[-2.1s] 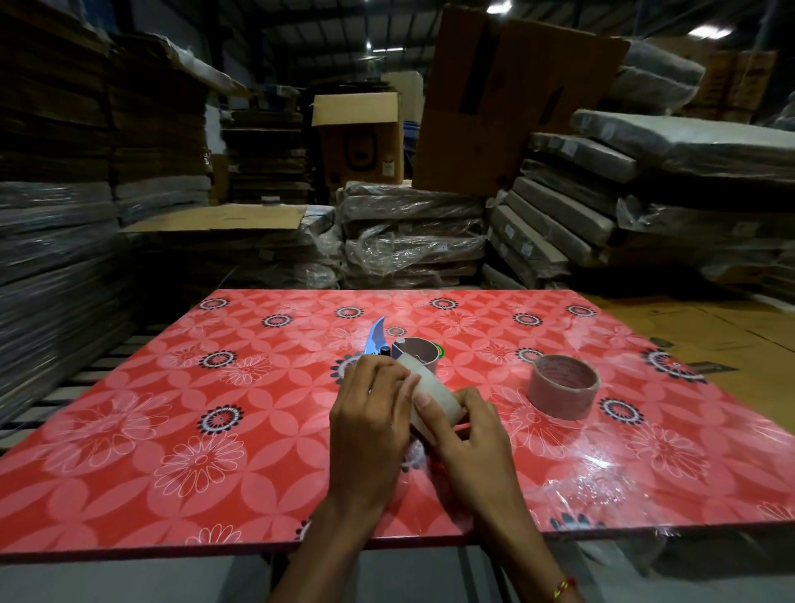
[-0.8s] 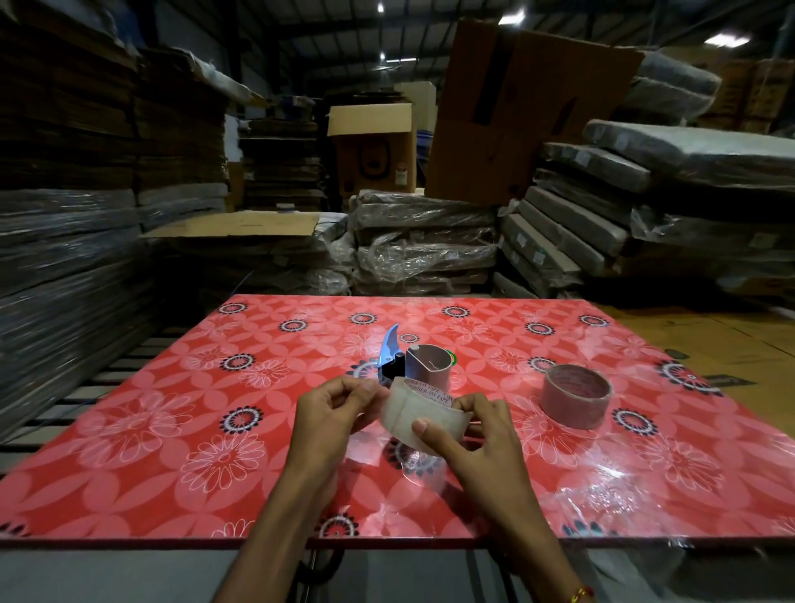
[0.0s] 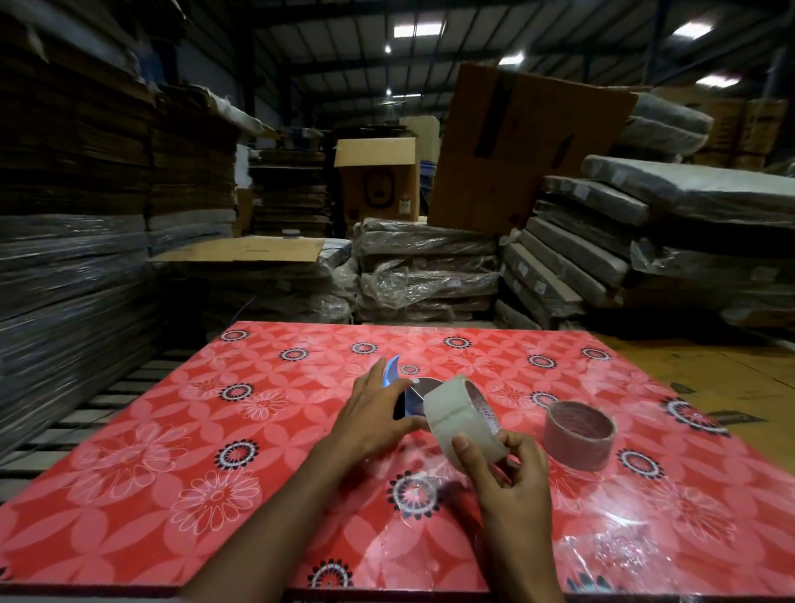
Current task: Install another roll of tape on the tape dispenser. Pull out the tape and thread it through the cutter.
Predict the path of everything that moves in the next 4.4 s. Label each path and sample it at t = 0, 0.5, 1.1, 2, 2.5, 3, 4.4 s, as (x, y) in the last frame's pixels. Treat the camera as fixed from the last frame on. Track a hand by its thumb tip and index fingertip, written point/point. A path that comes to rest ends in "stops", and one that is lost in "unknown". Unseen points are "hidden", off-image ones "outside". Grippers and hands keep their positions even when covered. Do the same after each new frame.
clear packing tape roll: (465, 423) (470, 419) (425, 435) (400, 460) (406, 468) (410, 470) (406, 483)
blue tape dispenser: (405, 390) (395, 423) (365, 446) (359, 446) (355, 445) (355, 447) (356, 461)
left hand: (422, 420)/(414, 382) (394, 429)/(374, 429) (388, 462)/(364, 409) (369, 473)/(359, 421) (363, 476)/(359, 419) (365, 475)/(362, 415) (363, 474)/(374, 418)
right hand: (454, 447)/(478, 443) (461, 441)/(485, 438) (414, 466)/(449, 442) (385, 453)/(398, 424) (370, 443)/(366, 444) (371, 437)/(364, 441) (377, 445)/(365, 444)

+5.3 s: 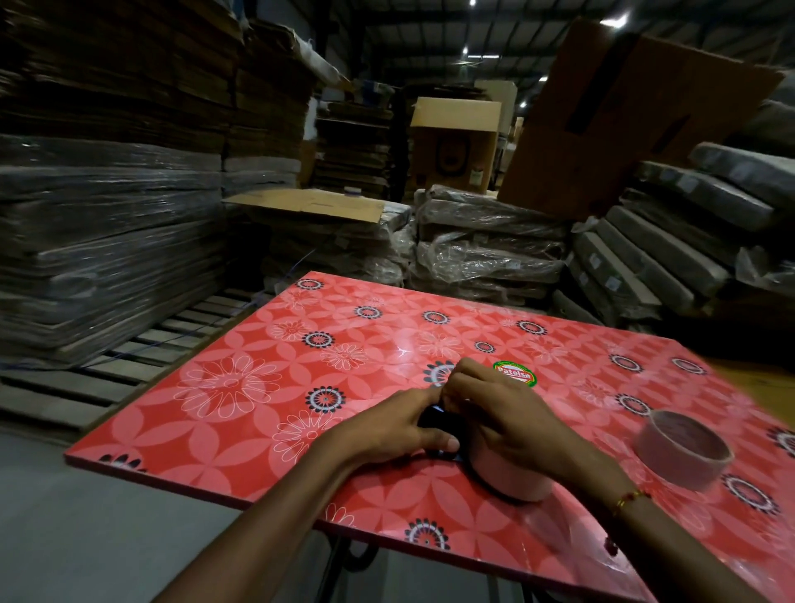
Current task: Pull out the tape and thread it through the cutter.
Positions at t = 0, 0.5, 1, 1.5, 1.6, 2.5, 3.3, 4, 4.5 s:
blue tape dispenser: (442, 425) (451, 429) (458, 433) (464, 438) (463, 439) (448, 431) (448, 435) (444, 428) (444, 425)
left hand: (455, 442)/(464, 415) (449, 425)/(459, 391) (449, 414)/(455, 417) (455, 413)/(452, 424) (443, 424)/(449, 426) (428, 426)/(435, 427) (432, 406)/(430, 411) (437, 413)/(434, 416) (431, 418)/(436, 414)
right hand: (460, 408)/(459, 413) (483, 407)/(470, 403) (473, 410)/(477, 420) (472, 427)/(478, 429) (472, 426)/(478, 430) (459, 418)/(461, 421) (454, 415)/(458, 420) (453, 412)/(457, 418) (457, 403)/(459, 415)

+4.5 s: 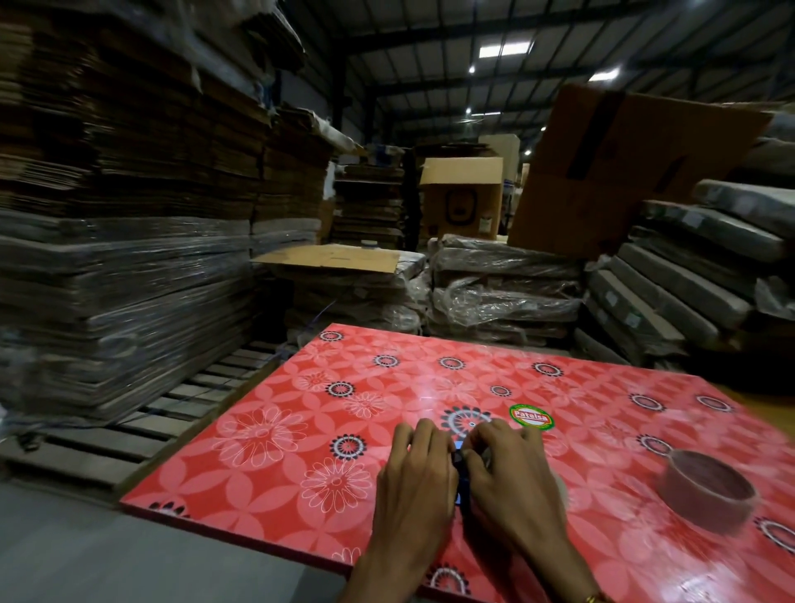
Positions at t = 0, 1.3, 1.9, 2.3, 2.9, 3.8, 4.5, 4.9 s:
clear packing tape roll: hidden (498, 523) (497, 517) (487, 516) (486, 512) (490, 514) (486, 516) (495, 517)
blue tape dispenser: (460, 468) (452, 464) (447, 461) (443, 457) (439, 451) (441, 449) (438, 459) (444, 461)
left hand: (447, 461)/(451, 457) (433, 456)/(438, 456) (435, 450)/(439, 459) (428, 442)/(430, 448) (432, 444)/(434, 453) (427, 448)/(428, 458) (426, 460)/(427, 460) (430, 452)/(432, 462)
right hand: (471, 446)/(474, 458) (462, 454)/(467, 458) (457, 434)/(459, 447) (453, 438)/(460, 449) (453, 435)/(456, 437) (457, 432)/(458, 440) (452, 432)/(455, 441) (453, 443)/(456, 449)

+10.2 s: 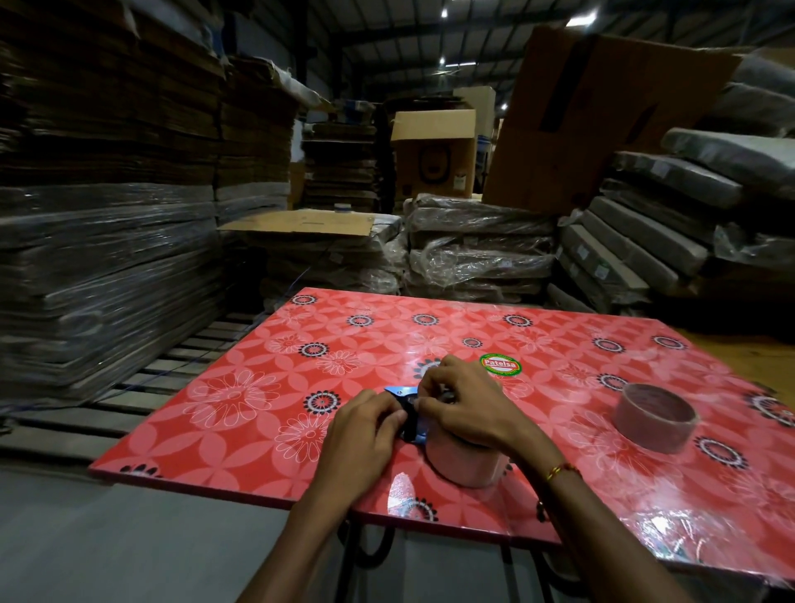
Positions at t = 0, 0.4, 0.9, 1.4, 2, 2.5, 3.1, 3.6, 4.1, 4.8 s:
right hand: (416, 400)/(424, 406) (420, 389)/(426, 403) (426, 390)/(428, 402) (427, 387)/(426, 399) (427, 388)/(431, 402) (423, 393)/(427, 400) (424, 397)/(427, 396) (431, 395)/(432, 396) (419, 404)/(423, 404) (427, 396)/(433, 400)

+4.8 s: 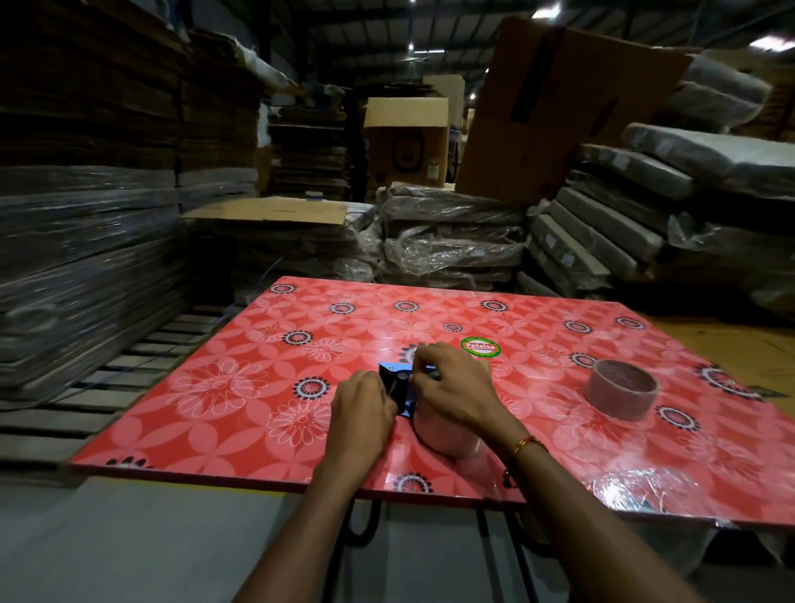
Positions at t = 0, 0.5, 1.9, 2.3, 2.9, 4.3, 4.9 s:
clear packing tape roll: (447, 428) (451, 428) (453, 427) (453, 424) (467, 424) (468, 431) (466, 430)
left hand: (384, 398)/(382, 403) (379, 401)/(380, 409) (388, 395)/(383, 401) (391, 395)/(385, 401) (406, 412)/(400, 412) (399, 401)/(389, 410) (399, 401)/(388, 408)
right hand: (416, 377)/(423, 380) (404, 386)/(419, 388) (412, 386)/(424, 389) (425, 382)/(430, 375) (432, 376)/(442, 391) (427, 389)/(433, 369) (420, 406)/(429, 370)

